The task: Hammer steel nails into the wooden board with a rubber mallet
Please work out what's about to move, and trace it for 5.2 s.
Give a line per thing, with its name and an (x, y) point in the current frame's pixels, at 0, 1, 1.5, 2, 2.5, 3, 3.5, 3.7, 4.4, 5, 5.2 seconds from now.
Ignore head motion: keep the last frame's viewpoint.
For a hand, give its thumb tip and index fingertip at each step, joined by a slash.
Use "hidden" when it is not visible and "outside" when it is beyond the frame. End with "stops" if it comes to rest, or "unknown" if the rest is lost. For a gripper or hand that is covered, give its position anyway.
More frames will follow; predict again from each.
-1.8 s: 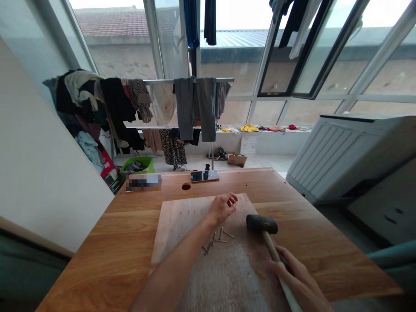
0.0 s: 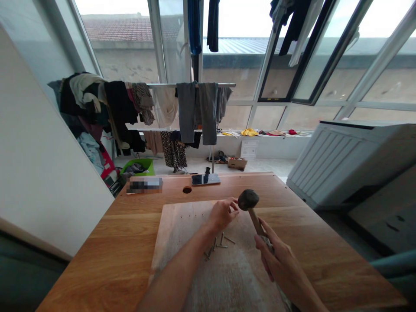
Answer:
rubber mallet: (257, 224) (263, 241) (263, 241) (264, 243) (264, 242) (256, 235) (247, 228) (260, 238) stops
steel nail: (229, 239) (233, 241) (230, 223) (227, 209) stops
steel nail: hidden hidden (222, 238) (222, 238) (222, 238) (222, 238) (222, 238) (222, 238) (221, 223) (219, 209) (218, 208)
left hand: (238, 213)/(240, 204) (231, 245)/(230, 234) (235, 225)/(234, 222) (228, 210)/(231, 208) (228, 212)/(232, 210) (227, 212)/(231, 204) (226, 213)/(231, 206) (228, 214)/(230, 204) (225, 243)/(228, 245) (221, 212)/(225, 209) (220, 207)/(222, 206)
right hand: (256, 234)/(256, 218) (265, 258)/(264, 239) stops

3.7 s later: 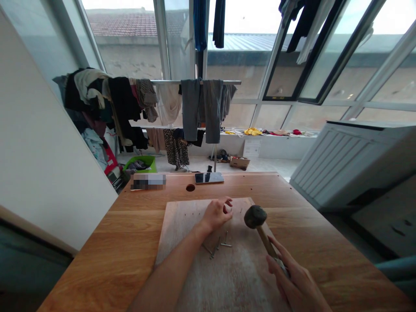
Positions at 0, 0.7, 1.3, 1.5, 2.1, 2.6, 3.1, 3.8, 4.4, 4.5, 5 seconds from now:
rubber mallet: (265, 238) (264, 240) (265, 241) (265, 241) (266, 241) (265, 241) (243, 223) (237, 223) (251, 228) (258, 235) (264, 240)
steel nail: (226, 237) (224, 222) (223, 208) (221, 207) (222, 209) (222, 209) (221, 209) (220, 211) (223, 211) (224, 211) (227, 211)
left hand: (232, 213)/(234, 203) (229, 242)/(232, 244) (225, 211)/(229, 208) (224, 206)/(226, 205) (222, 213)/(226, 208) (221, 212)/(226, 207) (220, 212)/(225, 204) (217, 214)/(225, 207) (222, 212)/(224, 203) (223, 213)/(224, 203) (215, 219)/(216, 205)
right hand: (269, 255)/(266, 237) (264, 247)/(261, 233) (266, 247)/(260, 232) (265, 244)/(261, 230) (265, 245)/(262, 231) (265, 246)/(263, 231) (240, 222)/(236, 215) (234, 222)/(231, 214) (250, 231)/(246, 219) (258, 239)/(254, 226) (265, 247)/(262, 232)

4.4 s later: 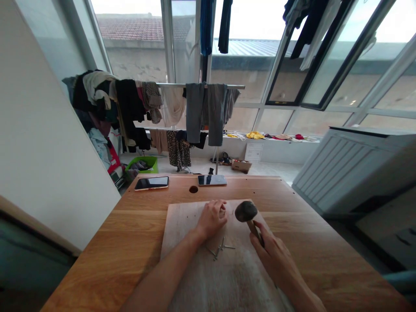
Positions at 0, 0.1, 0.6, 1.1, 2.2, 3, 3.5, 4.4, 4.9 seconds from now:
rubber mallet: (255, 231) (261, 238) (268, 244) (275, 246) stops
steel nail: (229, 247) (229, 247) (229, 247) (229, 247) (220, 210) stops
left hand: (225, 215)/(228, 205) (226, 215)/(228, 205) (218, 222)/(220, 208) (221, 217)/(220, 208) (217, 214)/(223, 211) (220, 213)/(226, 213) (221, 214)/(227, 208) (217, 217)/(217, 216) (218, 217)/(219, 218)
right hand: (253, 235)/(249, 222) (262, 243)/(257, 229) (268, 251)/(265, 236) (274, 249)/(272, 236) stops

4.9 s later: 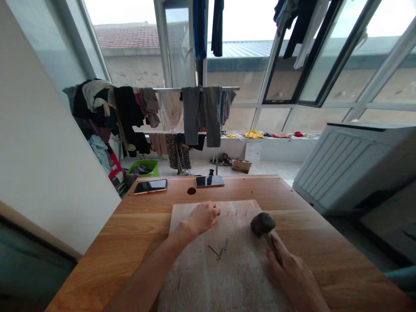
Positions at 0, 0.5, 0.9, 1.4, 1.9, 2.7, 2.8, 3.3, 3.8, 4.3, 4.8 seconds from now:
rubber mallet: (271, 244) (271, 243) (271, 243) (266, 241) (244, 225) (238, 222) (237, 222) (234, 225) (245, 232) (258, 247) (258, 247)
steel nail: hidden hidden hidden hidden (226, 243) (226, 243) (226, 243) (226, 243) (226, 243) (222, 228) (219, 215)
left hand: (216, 217)/(217, 218) (220, 214)/(223, 208) (221, 216)/(222, 209) (222, 216)/(223, 209) (219, 216)/(223, 209) (220, 215)/(224, 208) (219, 215)/(223, 209) (217, 216)/(224, 210) (221, 216)/(220, 201) (229, 249)/(227, 252) (217, 220)/(224, 214)
right hand: (272, 248)/(268, 235) (271, 248)/(268, 236) (271, 249)/(268, 237) (263, 244)/(261, 235) (240, 224)/(237, 219) (233, 219)/(230, 214) (233, 220)/(229, 214) (230, 225)/(227, 218) (242, 234)/(240, 225) (256, 253)/(253, 241) (256, 252)/(253, 241)

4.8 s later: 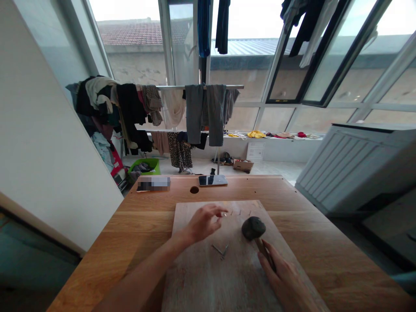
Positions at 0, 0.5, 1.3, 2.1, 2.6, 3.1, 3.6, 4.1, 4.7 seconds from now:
rubber mallet: (262, 248) (262, 248) (238, 225) (229, 224) (252, 244) stops
steel nail: (223, 215) (215, 211) stops
steel nail: (217, 250) (217, 250) (217, 250) (217, 250) (217, 250) (211, 230) (207, 214) stops
left hand: (220, 219)/(228, 214) (214, 213)/(218, 212) (214, 214)/(218, 206) (212, 214)/(219, 205) (209, 223)/(216, 215) (220, 256)/(219, 259) (203, 216)/(208, 217) (207, 215)/(214, 210) (208, 215)/(212, 208)
right hand: (260, 252)/(256, 241) (261, 252)/(257, 241) (235, 225)/(231, 218) (226, 224)/(222, 216) (251, 248)/(248, 237) stops

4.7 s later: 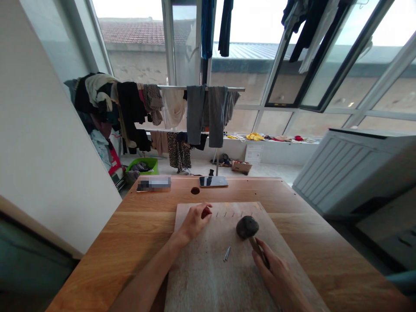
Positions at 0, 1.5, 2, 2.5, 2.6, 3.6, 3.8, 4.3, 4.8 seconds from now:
rubber mallet: (256, 247) (225, 228) (251, 244) (254, 247) (254, 246) (254, 246) (254, 246) (224, 226) (218, 228)
steel nail: (226, 254) (226, 254) (226, 254) hidden hidden (203, 214) stops
left hand: (210, 216)/(214, 209) (206, 217)/(214, 211) (213, 221)/(219, 217) unknown
right hand: (255, 251)/(252, 240) (221, 227)/(217, 220) (249, 247)/(246, 238) (252, 250)/(248, 240) (252, 250)/(248, 240) (253, 250)/(248, 240) (252, 249)/(247, 239) (221, 225)/(218, 218) (215, 227)/(212, 219)

